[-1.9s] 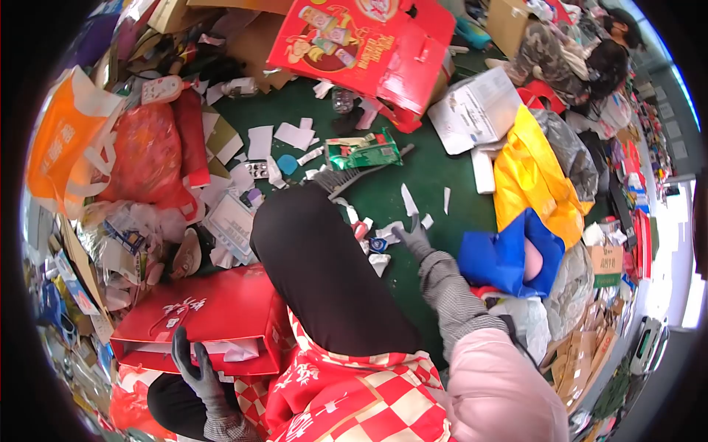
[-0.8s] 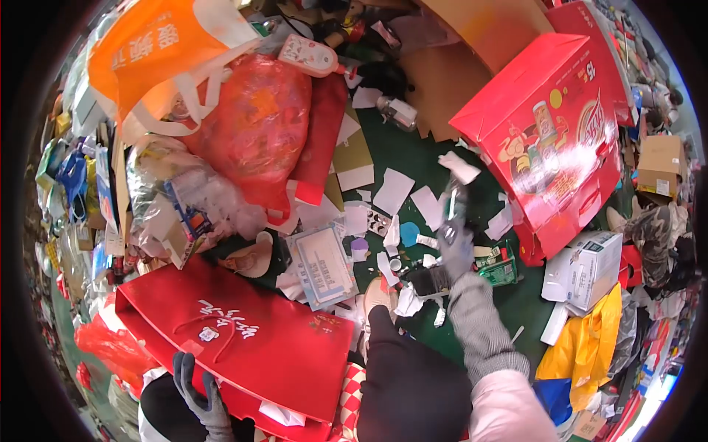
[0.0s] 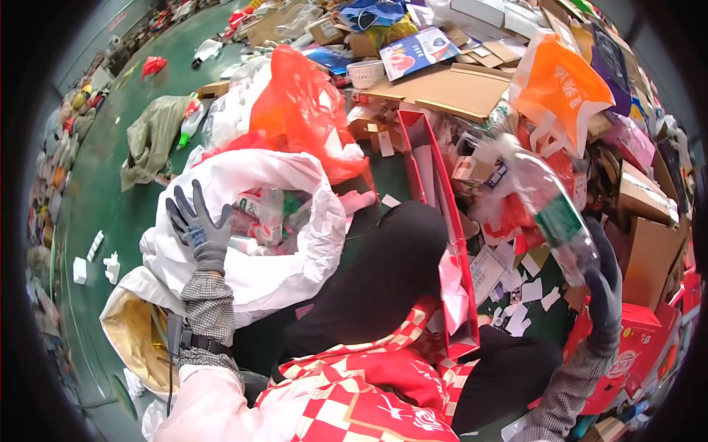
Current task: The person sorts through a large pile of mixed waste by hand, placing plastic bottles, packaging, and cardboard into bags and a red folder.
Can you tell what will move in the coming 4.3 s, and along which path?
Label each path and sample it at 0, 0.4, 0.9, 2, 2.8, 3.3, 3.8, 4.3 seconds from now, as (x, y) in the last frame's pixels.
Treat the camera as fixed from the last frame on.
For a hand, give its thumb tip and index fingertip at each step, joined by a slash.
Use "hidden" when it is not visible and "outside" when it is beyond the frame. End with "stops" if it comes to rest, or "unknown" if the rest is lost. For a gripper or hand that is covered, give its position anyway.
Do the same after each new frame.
clear water bottle with green label: (550, 210) (291, 245) (291, 245) (291, 245) (291, 245) (291, 245) (291, 245) hidden
clear tea jar with white label: (570, 265) (570, 265) (570, 265) (568, 253) (536, 200) (541, 217) (414, 144) hidden
pink lotion bottle: (580, 192) (580, 192) (580, 192) (580, 192) (569, 194) (541, 228) (416, 116) (285, 215)
left hand: (225, 206)/(196, 181) (254, 171)/(229, 145) (543, 207)/(563, 169) (542, 231)/(538, 220) (534, 184)/(526, 193) (537, 196)/(538, 206) (386, 152)/(417, 110) (255, 252)/(255, 216)
right hand: (592, 275)/(590, 230) (486, 223)/(488, 171) (569, 296)/(578, 294) (565, 255)/(567, 261) (569, 211)/(571, 214) (556, 253)/(553, 252) (482, 243)/(496, 194) (566, 264)/(569, 253)

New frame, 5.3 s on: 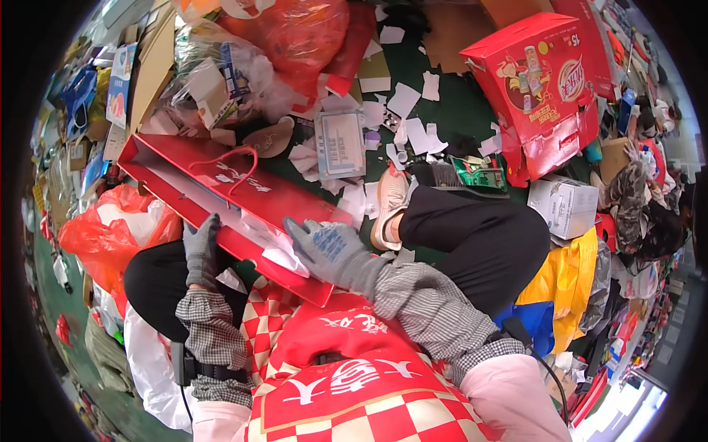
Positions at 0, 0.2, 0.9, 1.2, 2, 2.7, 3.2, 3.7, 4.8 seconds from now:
red paper gift bag: (238, 208) (220, 215) (187, 231) (193, 235) (185, 220) (170, 228) (182, 242) (190, 269) (224, 226)
grey hand brush: (448, 177) (448, 177) (448, 177) (451, 164) (440, 309) (403, 292) (329, 211) (269, 176) (457, 190)
left hand: (214, 214)/(202, 204) (183, 218)/(182, 210) (272, 298)/(263, 282) (275, 287)/(267, 273) (227, 269)/(221, 253) (202, 311)/(196, 292) (116, 280)/(118, 267) (124, 287)/(126, 275) (204, 240)/(193, 221)
right hand: (301, 248)/(295, 217) (513, 163)/(515, 135) (438, 213)/(449, 216) (451, 166)/(442, 174) (455, 315)/(456, 306) (419, 300)/(423, 289) (349, 223)/(354, 211) (293, 188)/(301, 184) (456, 216)/(457, 213)

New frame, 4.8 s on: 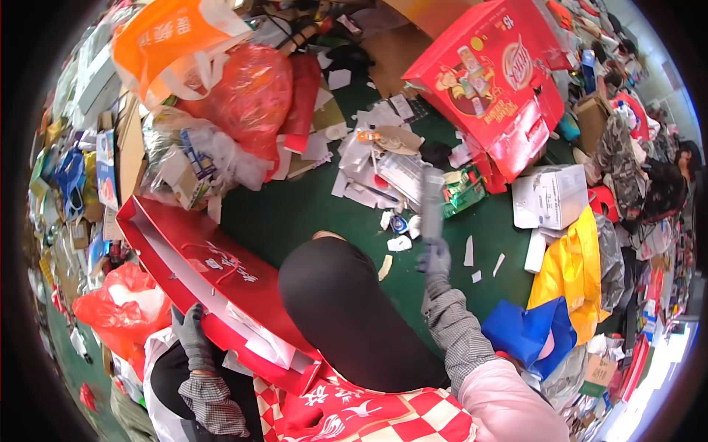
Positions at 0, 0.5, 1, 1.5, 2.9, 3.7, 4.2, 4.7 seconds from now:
red paper gift bag: (219, 293) (222, 273) (228, 277) stops
grey hand brush: (431, 215) (426, 202) (462, 227) stops
light blue printed card: (405, 177) (405, 177) (405, 177) (336, 139) (281, 134) (300, 198) (311, 180) (320, 168)
green snack wrapper: (461, 190) (429, 151) (391, 143) (391, 143) (391, 143) (391, 143) (391, 143) (444, 196)
bunch of white paper scraps: (365, 171) (365, 171) (365, 171) (365, 171) (365, 171) (346, 157) (355, 156) (362, 169)
left hand: (195, 308)/(184, 293) (215, 279)/(202, 264) (204, 280)/(193, 279) (206, 223)/(180, 200) (266, 145)/(268, 149) (297, 211)/(288, 212) (309, 194)/(297, 194) (315, 184)/(298, 176)
right hand: (431, 242)/(432, 239) (422, 214)/(422, 217) (406, 201)/(424, 174) (356, 155)/(355, 152) (381, 130)/(383, 121) (348, 159)/(355, 148) (369, 151)/(375, 145) (433, 210)/(441, 202)

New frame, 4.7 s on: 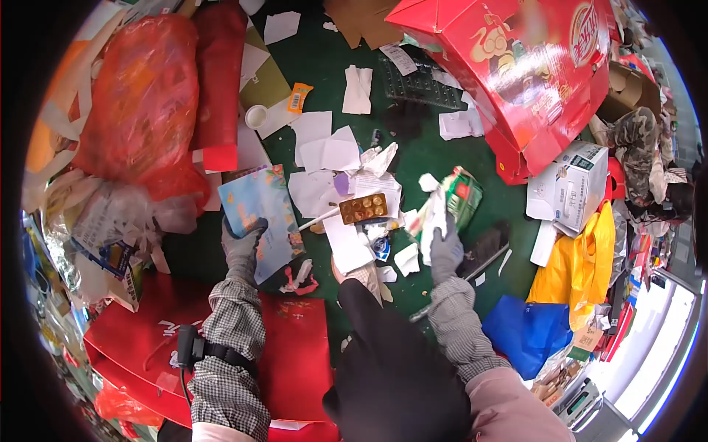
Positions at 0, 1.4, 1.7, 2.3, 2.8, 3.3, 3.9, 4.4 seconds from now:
red paper gift bag: (210, 354) (210, 354) (210, 354) (210, 354) (210, 354) (210, 354) (190, 369) (187, 361)
light blue printed card: (261, 219) (271, 215) (216, 216) outside hidden hidden hidden hidden
green snack wrapper: (451, 204) (455, 161) stops
olive and white flattened carton: (265, 86) (265, 86) hidden hidden hidden hidden hidden (254, 106)
bunch of white paper scraps: (330, 177) (316, 206) (285, 185) (157, 425) (163, 391) (157, 356) (168, 383) (157, 373)
gold blister pack: (363, 208) (309, 187) (298, 161) hidden hidden hidden hidden hidden
left hand: (264, 221)/(237, 208) (287, 205)/(271, 198) (242, 214)/(223, 195) outside (182, 385)/(177, 363) (214, 415)/(196, 396) (198, 425)/(158, 408) (193, 402)/(157, 377)
right hand: (436, 226)/(447, 211) (301, 206)/(302, 184) (277, 213)/(275, 179) outside (180, 438)/(162, 424) (173, 395)/(140, 372) (119, 359)/(110, 308) (257, 173)/(252, 166)

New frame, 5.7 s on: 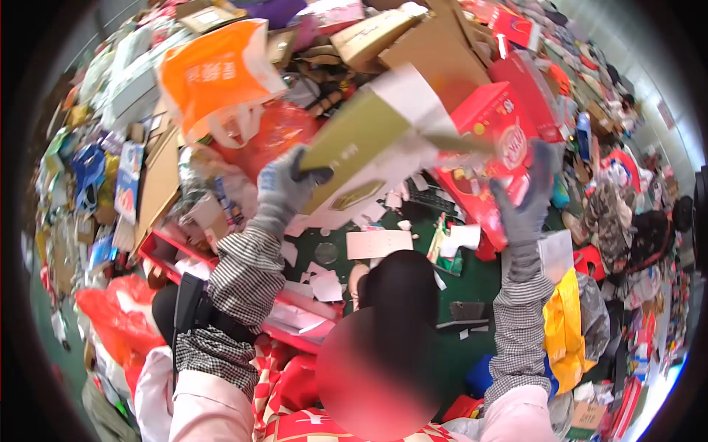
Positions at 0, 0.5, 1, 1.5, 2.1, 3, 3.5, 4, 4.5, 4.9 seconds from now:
red paper gift bag: (260, 298) (233, 297) (255, 295) (233, 296) (236, 296) (249, 291) (238, 304) (243, 313) (238, 307) (239, 304)
olive and white flattened carton: (371, 144) (182, 201) (195, 280) (188, 283) (200, 295) stops
small dark blue carton: (227, 201) (227, 201) (227, 201) (227, 201) (233, 202) (225, 289) (206, 286) (197, 264) stops
torn white and brown small carton: (204, 219) (204, 219) (204, 219) (204, 219) (218, 225) (246, 313) (242, 310) stops
brown cardboard piece: (262, 259) (262, 259) (262, 259) (262, 259) (262, 259) (262, 259) (262, 259) (262, 259) (251, 233) (216, 277)
left hand: (324, 174)/(316, 155) (162, 253)/(132, 247) (209, 282)/(192, 278) (176, 282)/(178, 279) (194, 291)/(177, 284) (201, 297)/(189, 288) (197, 301)/(179, 295) (190, 298)/(174, 285) stops
right hand: (495, 185)/(528, 153) (215, 230)/(219, 191) (237, 309)/(230, 289) (225, 320)/(225, 304) (229, 226)/(245, 204) (248, 294)/(245, 281) (239, 312)/(228, 288) (241, 239)/(246, 225) (252, 242)/(258, 220) (218, 306)/(222, 298)

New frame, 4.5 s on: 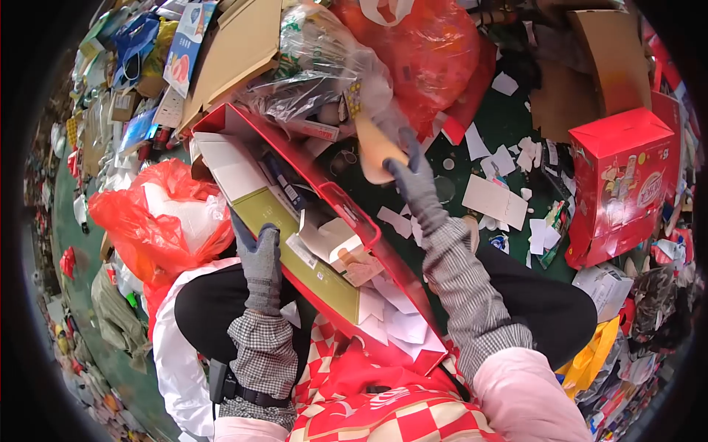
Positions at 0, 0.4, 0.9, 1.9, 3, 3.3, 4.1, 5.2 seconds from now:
red paper gift bag: (319, 238) (319, 230) (318, 251) (323, 238) (333, 245) stops
brown cardboard piece: (377, 149) (305, 200) (318, 217) stops
pale pink card with paper scraps: (494, 201) (494, 201) (494, 201) (510, 180) (449, 171) (428, 172) (453, 173) (485, 168)
left hand: (268, 228)/(237, 202) (266, 228)/(239, 202) (261, 229)/(236, 206) (269, 217)/(238, 198) (459, 163)/(448, 158) (437, 164)/(430, 158) (449, 161)/(438, 157) (483, 162)/(486, 174)
right hand: (382, 167)/(396, 135) (301, 247)/(308, 234) (470, 232)/(468, 203) (515, 182)/(517, 177) (532, 233)/(549, 234) (532, 271)/(539, 271) (513, 152)/(520, 140) (491, 179)/(490, 176)

